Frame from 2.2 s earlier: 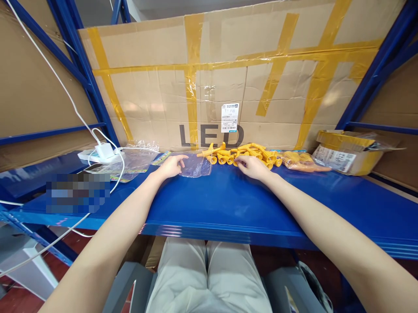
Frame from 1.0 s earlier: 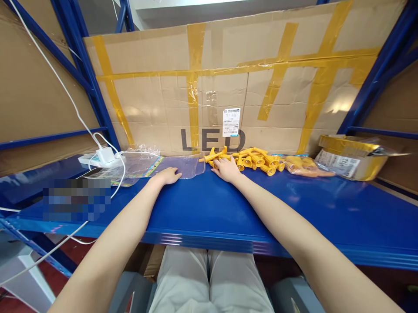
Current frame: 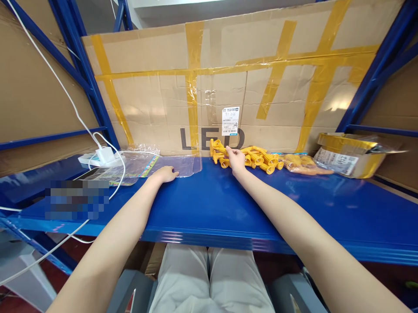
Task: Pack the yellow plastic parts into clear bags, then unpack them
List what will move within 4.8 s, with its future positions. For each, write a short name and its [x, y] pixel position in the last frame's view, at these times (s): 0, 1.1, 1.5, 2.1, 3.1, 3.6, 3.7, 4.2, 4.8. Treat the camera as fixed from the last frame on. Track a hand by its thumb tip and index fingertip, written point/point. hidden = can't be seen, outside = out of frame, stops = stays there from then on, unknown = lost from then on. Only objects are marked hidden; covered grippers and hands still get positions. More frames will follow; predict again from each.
yellow plastic part: [221, 149] [210, 155] [209, 166] [205, 168] [205, 170] [206, 169] [206, 169] [207, 167] [206, 160]
left hand: [179, 172]/[174, 169] [178, 173]/[175, 169] [175, 172]/[171, 170] [175, 172]/[172, 170] [189, 167]/[182, 167] [193, 171]/[187, 171] [192, 173]/[189, 173] [200, 169]/[200, 172] [196, 160]/[198, 160]
right hand: [227, 146]/[228, 151] [221, 149]/[220, 150] [215, 161]/[216, 160] [209, 167]/[212, 165] [210, 173]/[209, 169] [215, 174]/[212, 163] [216, 174]/[213, 164] [209, 171]/[207, 164] [206, 162]/[207, 157]

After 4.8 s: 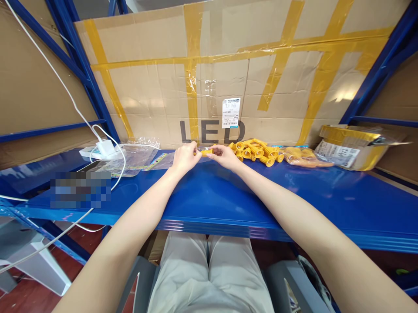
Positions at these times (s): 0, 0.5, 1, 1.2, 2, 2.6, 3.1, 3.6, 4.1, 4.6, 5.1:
clear plastic bag with printed header: [176, 159] [178, 141] [196, 160] [200, 163] [205, 160] [203, 161] [201, 162] [199, 164] [190, 164] [187, 162] [186, 163]
yellow plastic part: [206, 152] [206, 145] [209, 159] [202, 163] [200, 162] [196, 164] [195, 167] [191, 169] [182, 168] stops
left hand: [196, 152]/[197, 152] [197, 145]/[200, 143] [208, 159]/[208, 162] [186, 153]/[182, 151] [181, 162]/[184, 160] [181, 164]/[185, 160] unknown
right hand: [206, 155]/[207, 150] [208, 144]/[210, 140] [209, 164]/[210, 158] [209, 169]/[211, 162] [208, 167]/[211, 167] [206, 168]/[207, 166] [205, 170]/[205, 167] [204, 172]/[201, 168] [232, 146]/[226, 143] [220, 161]/[219, 156] [224, 160]/[225, 155]

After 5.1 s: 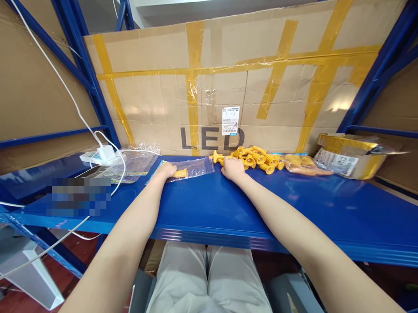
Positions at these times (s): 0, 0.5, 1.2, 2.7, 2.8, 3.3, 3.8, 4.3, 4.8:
clear plastic bag with printed header: [186, 169] [186, 169] [186, 169] [191, 172] [193, 173] [199, 176] [199, 176] [198, 175] [189, 169]
yellow plastic part: [180, 173] [180, 173] [179, 174] [179, 176] [181, 177] [188, 180] [189, 180] [189, 179] [181, 174]
yellow plastic part: [221, 158] [227, 151] [224, 148] [205, 167] [201, 169] [201, 172] [200, 169] [198, 169] [185, 164]
left hand: [173, 168]/[174, 169] [174, 168]/[175, 169] [174, 168]/[176, 169] [182, 165]/[181, 164] [185, 165]/[184, 164] [197, 168]/[194, 164] [198, 168]/[196, 164] [199, 167]/[196, 164] [184, 163]/[182, 160]
right hand: [224, 167]/[225, 162] [228, 156]/[228, 156] [229, 152]/[229, 151] [212, 172]/[213, 167] [208, 174]/[209, 170] [204, 176]/[205, 172] [204, 174]/[204, 168] [201, 176]/[201, 164] [225, 158]/[221, 156]

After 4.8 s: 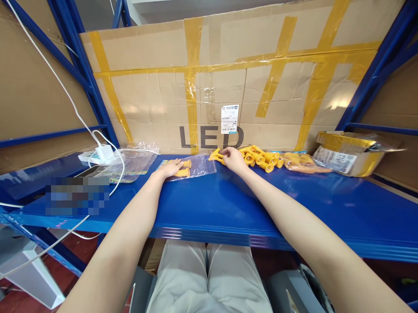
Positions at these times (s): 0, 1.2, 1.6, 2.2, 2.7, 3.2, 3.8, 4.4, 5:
clear plastic bag with printed header: [188, 168] [188, 167] [188, 167] [187, 168] [189, 168] [193, 171] stops
yellow plastic part: [218, 156] [225, 153] [231, 144] [211, 167] [218, 170] [212, 166] [208, 166] [203, 165] [195, 163]
right hand: [225, 157]/[220, 155] [228, 149]/[232, 149] [230, 143]/[232, 139] [208, 171]/[207, 167] [230, 172]/[224, 171] [222, 169]/[218, 169] [217, 170]/[214, 168] [214, 167]/[213, 166] [210, 170]/[206, 165]

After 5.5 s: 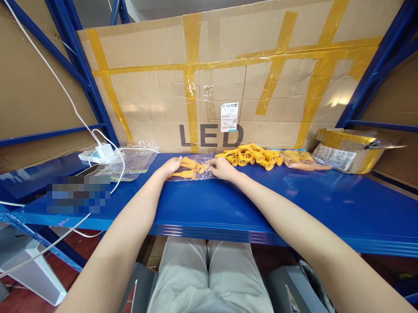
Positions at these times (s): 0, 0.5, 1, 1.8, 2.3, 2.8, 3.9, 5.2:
yellow plastic part: hidden [223, 155] [223, 155] [223, 155] [223, 155] [223, 155] [219, 155] [209, 166]
left hand: [183, 156]/[186, 162] [182, 158]/[183, 159] [186, 161]/[184, 156] [191, 162]/[190, 165] [195, 165]/[190, 168] [192, 164]/[188, 168] [182, 162]/[178, 166] [190, 163]/[187, 165]
right hand: [212, 167]/[203, 166] [210, 169]/[205, 163] [214, 168]/[204, 163] [202, 176]/[195, 174] [203, 174]/[194, 171] [213, 167]/[204, 169] [222, 158]/[213, 153] [219, 170]/[218, 171]

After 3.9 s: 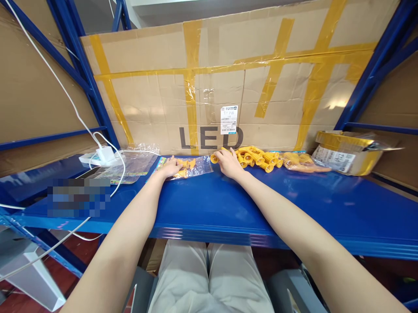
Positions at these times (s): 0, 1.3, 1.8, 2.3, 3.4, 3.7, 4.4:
yellow plastic part: [219, 157] [209, 169] [201, 166] [198, 166] [194, 165] [190, 163] [189, 163]
left hand: [183, 164]/[179, 168] [191, 166]/[187, 168] [182, 156]/[181, 160] [181, 157]/[180, 161] [184, 161]/[185, 161] [180, 160]/[179, 159] [180, 160]/[180, 160]
right hand: [222, 160]/[213, 156] [219, 172]/[218, 173] [215, 169]/[213, 168] [211, 170]/[207, 171] [228, 157]/[223, 155] [230, 168]/[229, 161] [218, 160]/[220, 157]

